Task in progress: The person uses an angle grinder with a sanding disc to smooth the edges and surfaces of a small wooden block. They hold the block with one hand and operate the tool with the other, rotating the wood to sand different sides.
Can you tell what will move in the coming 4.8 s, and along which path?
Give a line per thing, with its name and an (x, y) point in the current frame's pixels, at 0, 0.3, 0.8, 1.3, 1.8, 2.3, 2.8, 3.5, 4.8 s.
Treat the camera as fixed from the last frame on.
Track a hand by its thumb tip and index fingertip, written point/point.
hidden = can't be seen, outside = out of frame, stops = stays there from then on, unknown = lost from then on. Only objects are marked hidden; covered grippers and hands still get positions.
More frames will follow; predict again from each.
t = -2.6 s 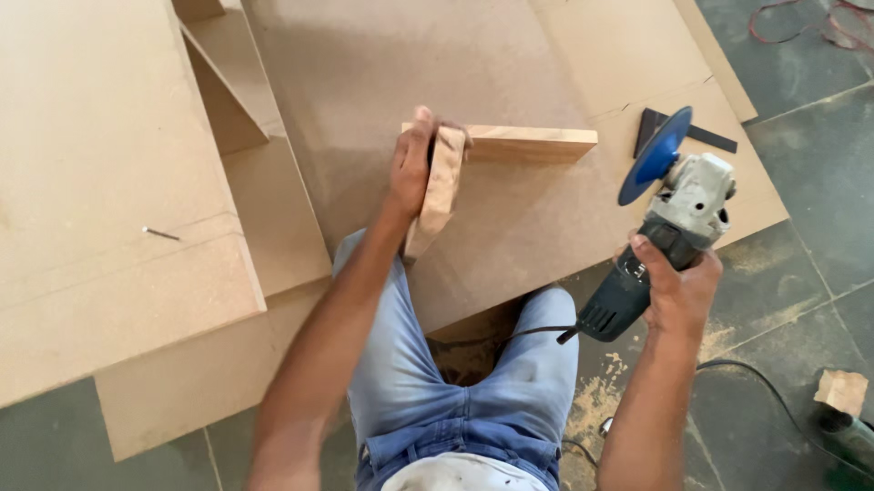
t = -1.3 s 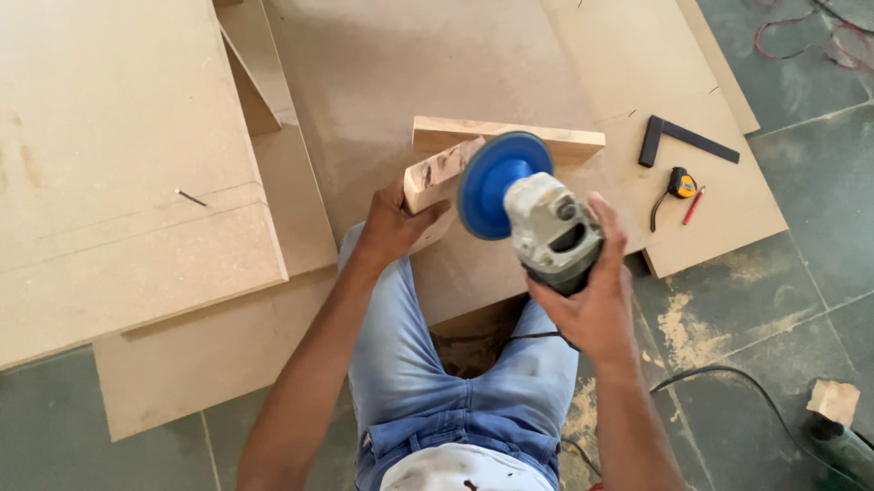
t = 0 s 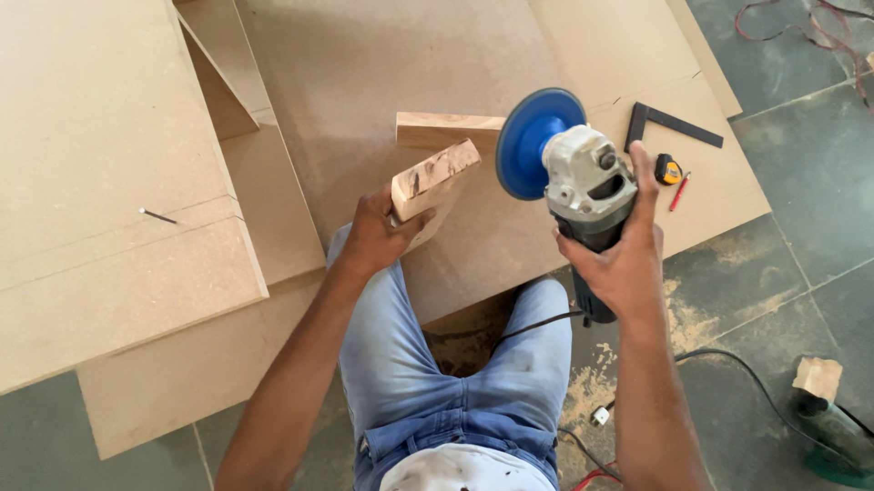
angle grinder with blue sanding disc: (590, 205) (557, 220) (562, 210) (508, 237) (538, 226) (558, 211) (509, 237) (554, 213) (539, 224)
short pale wooden plank: (433, 195) (429, 195) (430, 195) (400, 199) (419, 200) (430, 197) (401, 199) (427, 197) (414, 205)
right hand: (555, 230)/(641, 140) (533, 253)/(599, 159) (534, 244)/(606, 148) (500, 274)/(548, 168) (521, 257)/(584, 160) (533, 248)/(605, 152) (504, 274)/(550, 167) (528, 246)/(596, 147) (527, 261)/(583, 160)

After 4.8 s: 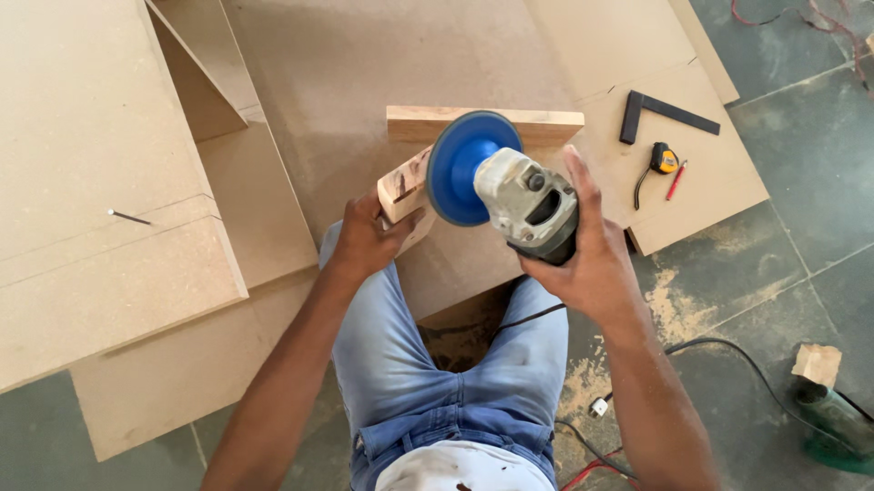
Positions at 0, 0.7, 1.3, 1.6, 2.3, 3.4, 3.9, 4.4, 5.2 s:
angle grinder with blue sanding disc: (533, 218) (549, 209) (569, 200) (599, 206) (657, 250) (665, 263) (675, 277) (654, 279) (635, 277)
short pale wooden plank: (407, 199) (416, 198) (421, 197) (435, 194) (495, 155) (519, 195) (511, 195) (452, 204) (459, 196)
left hand: (420, 214)/(412, 187) (419, 216)/(415, 193) (420, 216)/(416, 195) (431, 218)/(424, 191) (467, 204)/(458, 178) (496, 231)/(499, 188) (500, 216)/(505, 184) (450, 210)/(466, 197) (418, 201)/(421, 192)
right hand: (520, 255)/(577, 153) (532, 247)/(590, 145) (545, 235)/(606, 134) (568, 225)/(643, 147) (663, 248)/(649, 233) (685, 261)/(654, 252) (680, 278)/(669, 263) (662, 276)/(651, 261) (651, 275)/(629, 268)

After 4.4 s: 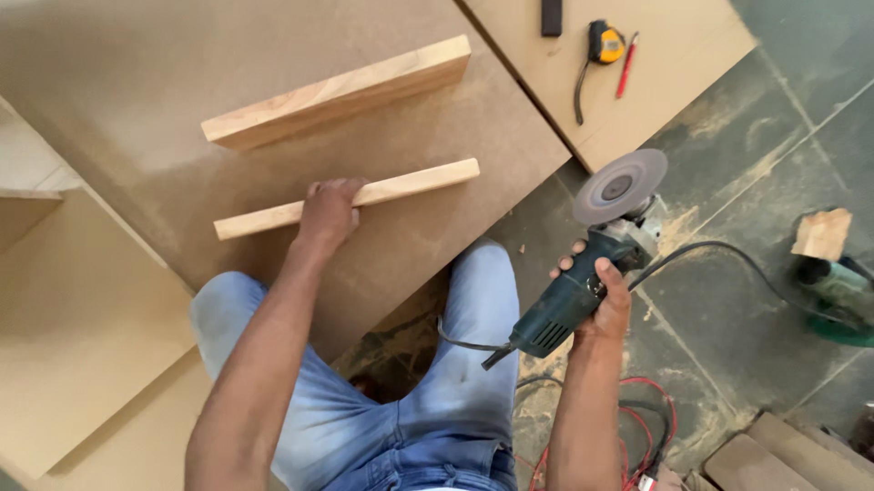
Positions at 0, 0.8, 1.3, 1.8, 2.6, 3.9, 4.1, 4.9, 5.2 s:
angle grinder with blue sanding disc: (597, 262) (576, 258) (569, 264) (583, 285) (559, 295) (495, 262) (464, 342) (289, 419) (305, 404)
short pale wooden plank: (350, 199) (353, 191) (374, 183) (362, 233) (250, 259) (265, 256) (254, 273) (251, 333) (217, 273)
left hand: (350, 206)/(364, 184) (303, 212)/(304, 198) (313, 245)/(290, 220) (359, 320)/(355, 317) (295, 314)/(248, 264) (265, 268)/(223, 223) (260, 285)/(211, 220) (262, 287)/(251, 274) (265, 284)/(244, 253)
right hand: (603, 263)/(594, 233) (591, 260)/(571, 242) (585, 263)/(564, 236) (609, 288)/(578, 254) (585, 298)/(557, 260) (548, 256)/(471, 242) (415, 376)/(450, 287) (315, 431)/(295, 384) (324, 419)/(320, 359)

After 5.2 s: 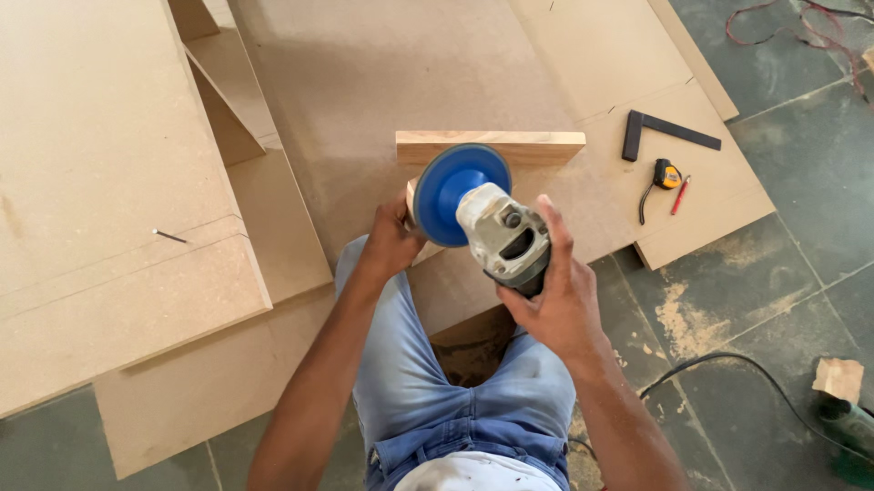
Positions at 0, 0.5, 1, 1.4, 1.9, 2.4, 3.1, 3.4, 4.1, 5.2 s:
angle grinder with blue sanding disc: (509, 248) (543, 234) (587, 224) (568, 221) (526, 232) (537, 225) (629, 219) (631, 225) (602, 231) (474, 238)
short pale wooden plank: (414, 207) (431, 208) (434, 203) (435, 206) (422, 212) (430, 209) (434, 183) (429, 199) (420, 186) hidden
left hand: (438, 224)/(437, 198) (442, 220)/(441, 194) (436, 217)/(431, 192) (438, 222)/(434, 195) (437, 219)/(433, 193) (439, 217)/(436, 196) (443, 193)/(449, 141) (430, 231)/(436, 143) (419, 199)/(416, 176) (410, 208)/(414, 188)
right hand: (499, 281)/(552, 197) (526, 265)/(589, 185) (556, 250)/(630, 175) (543, 254)/(610, 170) (514, 264)/(568, 179) (521, 257)/(578, 174) (595, 228)/(671, 175) (595, 235)/(669, 184) (566, 247)/(640, 184) (472, 266)/(509, 181)

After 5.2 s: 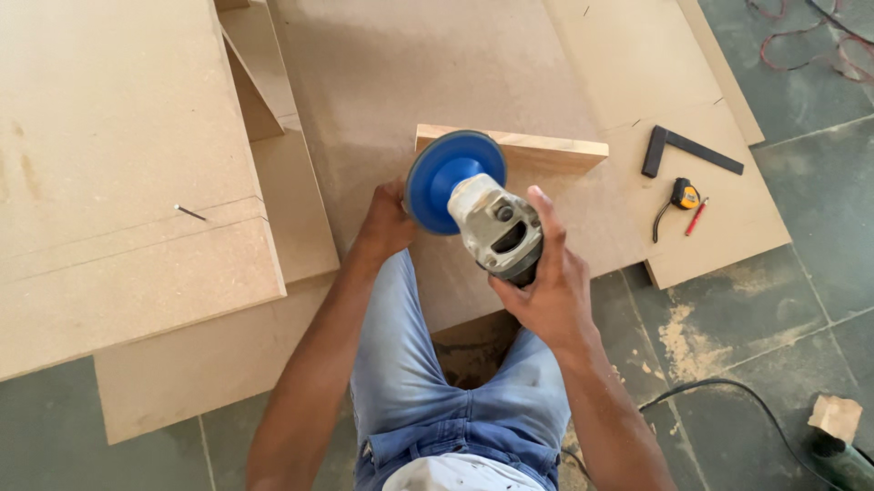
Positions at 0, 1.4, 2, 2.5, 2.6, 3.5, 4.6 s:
angle grinder with blue sanding disc: (501, 241) (551, 225) (562, 218) (515, 233) (529, 227) (596, 214) (600, 212)
short pale wooden plank: hidden (433, 187) (436, 184) (413, 184) (422, 188) (442, 181) (446, 181)
right hand: (494, 270)/(544, 187) (530, 253)/(596, 177) (536, 243)/(607, 167) (510, 266)/(560, 179) (517, 259)/(575, 176) (561, 231)/(645, 161) (565, 230)/(649, 161)

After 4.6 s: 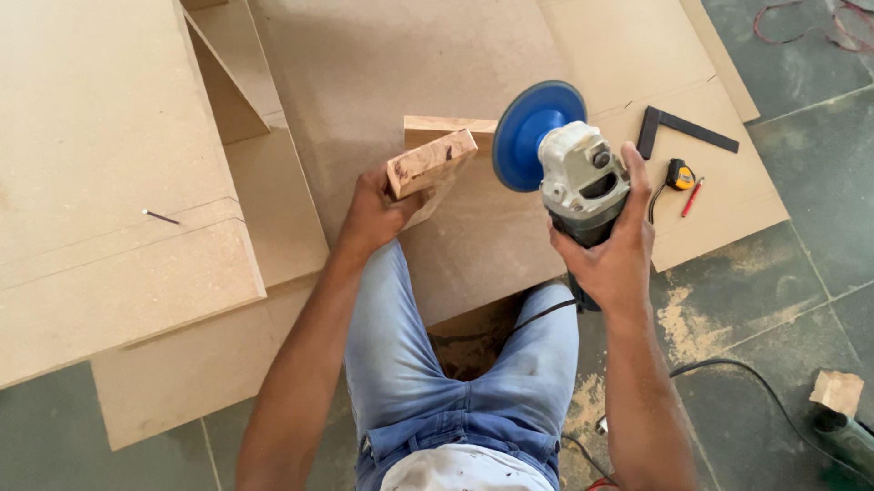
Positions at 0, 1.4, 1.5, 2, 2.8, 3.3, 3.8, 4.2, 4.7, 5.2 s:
angle grinder with blue sanding disc: (584, 200) (498, 229) (502, 227) (604, 202) (514, 229) (502, 234) (611, 227) (605, 235) (606, 244) (617, 249)
short pale wooden plank: (432, 176) (397, 179) (399, 181) (433, 178) (407, 183) (400, 181) (420, 166) (416, 159) (406, 157) (422, 173)
left hand: (430, 192)/(429, 172) (434, 198)/(432, 171) (434, 197)/(432, 168) (431, 194)/(430, 176) (429, 198)/(429, 169) (425, 200)/(429, 164) (407, 149)/(399, 131) (373, 114)/(394, 127) (348, 105)/(383, 123) (428, 175)/(393, 123)
right hand: (551, 221)/(631, 147) (491, 260)/(540, 172) (494, 258)/(545, 171) (563, 222)/(646, 149) (501, 264)/(564, 169) (499, 273)/(551, 173) (581, 241)/(635, 195) (595, 238)/(592, 220) (607, 246)/(592, 229) (622, 254)/(605, 237)

